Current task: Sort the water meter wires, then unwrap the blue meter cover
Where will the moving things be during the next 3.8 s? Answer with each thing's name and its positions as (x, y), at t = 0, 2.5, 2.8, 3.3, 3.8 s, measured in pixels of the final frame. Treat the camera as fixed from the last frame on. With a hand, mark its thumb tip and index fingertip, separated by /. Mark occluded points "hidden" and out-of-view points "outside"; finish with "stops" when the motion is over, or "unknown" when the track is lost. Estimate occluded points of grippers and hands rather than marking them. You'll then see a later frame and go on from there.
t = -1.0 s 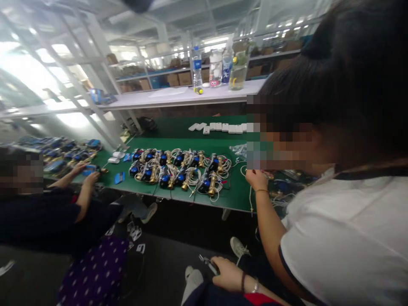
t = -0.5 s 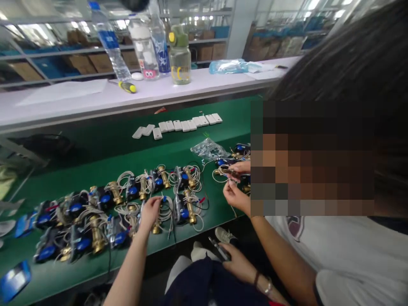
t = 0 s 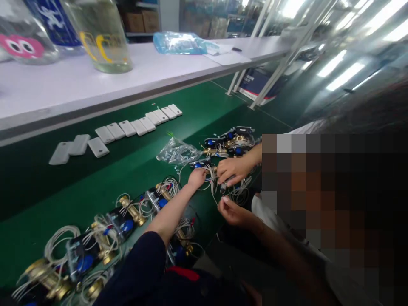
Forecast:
small wire cutters: hidden hidden outside (235, 261) (237, 241)
grey water meter wire: (212, 182) hidden (219, 215) (218, 224) (213, 225)
right hand: (225, 201)/(224, 198) (224, 191)/(220, 191) (241, 238)/(240, 230) (228, 265)/(218, 244) (235, 224)/(227, 216)

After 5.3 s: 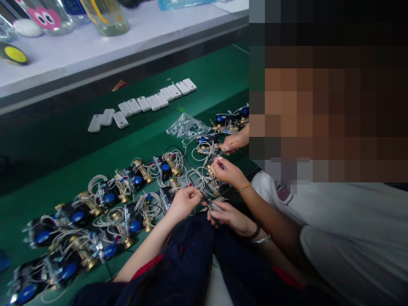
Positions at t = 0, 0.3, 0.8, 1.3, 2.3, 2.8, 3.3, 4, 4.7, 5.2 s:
small wire cutters: (214, 207) (213, 206) (210, 206) (215, 212) (209, 199) hidden hidden hidden hidden (189, 11)
grey water meter wire: (201, 184) (201, 185) (198, 185) (201, 189) (200, 183) (194, 190) (194, 186) (196, 182) (198, 182) (201, 182)
left hand: (200, 197)/(200, 201) (200, 197)/(199, 202) (196, 185)/(195, 189) (187, 179)/(188, 180) (197, 189)/(196, 191) (194, 209)/(192, 212) (184, 217)/(184, 221) (181, 215)/(182, 221) unknown
right hand: (221, 159)/(218, 161) (221, 157)/(218, 166) (208, 208)/(202, 188) (210, 222)/(207, 206) (215, 166)/(216, 164) (221, 158)/(221, 157) (221, 159)/(220, 159) (217, 174)/(205, 179) unknown

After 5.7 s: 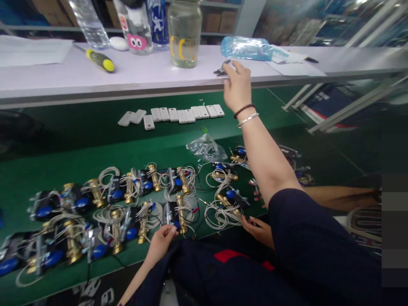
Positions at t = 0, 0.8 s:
left hand: (177, 228)/(176, 231) (124, 282)/(126, 287)
right hand: (228, 83)/(223, 67) (166, 184)/(174, 175)

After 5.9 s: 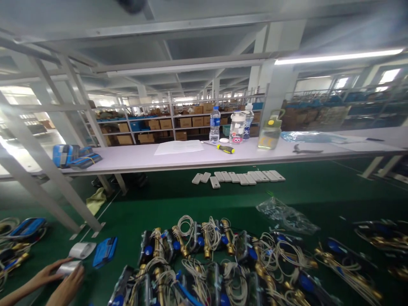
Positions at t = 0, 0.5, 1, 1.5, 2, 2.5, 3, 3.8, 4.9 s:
blue meter cover: hidden (197, 286) (203, 279) (194, 296) (160, 295) outside outside (147, 273) (161, 224)
strip of silvery labels: hidden hidden hidden hidden hidden hidden (91, 274) (91, 274) (155, 257)

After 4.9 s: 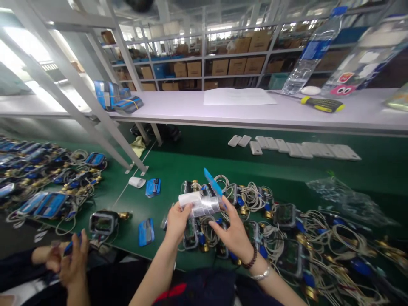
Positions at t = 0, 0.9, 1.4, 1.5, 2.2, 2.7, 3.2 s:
blue meter cover: (214, 183) (201, 223) (190, 256) (193, 262) (204, 232) (180, 188) (162, 213)
strip of silvery labels: (200, 204) (207, 246) (222, 271) (222, 272) (213, 265) (173, 267) (180, 261)
left hand: (192, 202)/(192, 201) (167, 251)/(154, 245) (216, 265)/(211, 246) (214, 260)/(216, 249) (219, 240)/(217, 242) (152, 246)/(156, 262) (166, 242)/(172, 245)
right hand: (214, 220)/(220, 198) (218, 254)/(209, 222) (227, 286)/(205, 248) (230, 291)/(205, 250) (221, 252)/(212, 225) (189, 196)/(189, 188) (174, 224)/(175, 212)

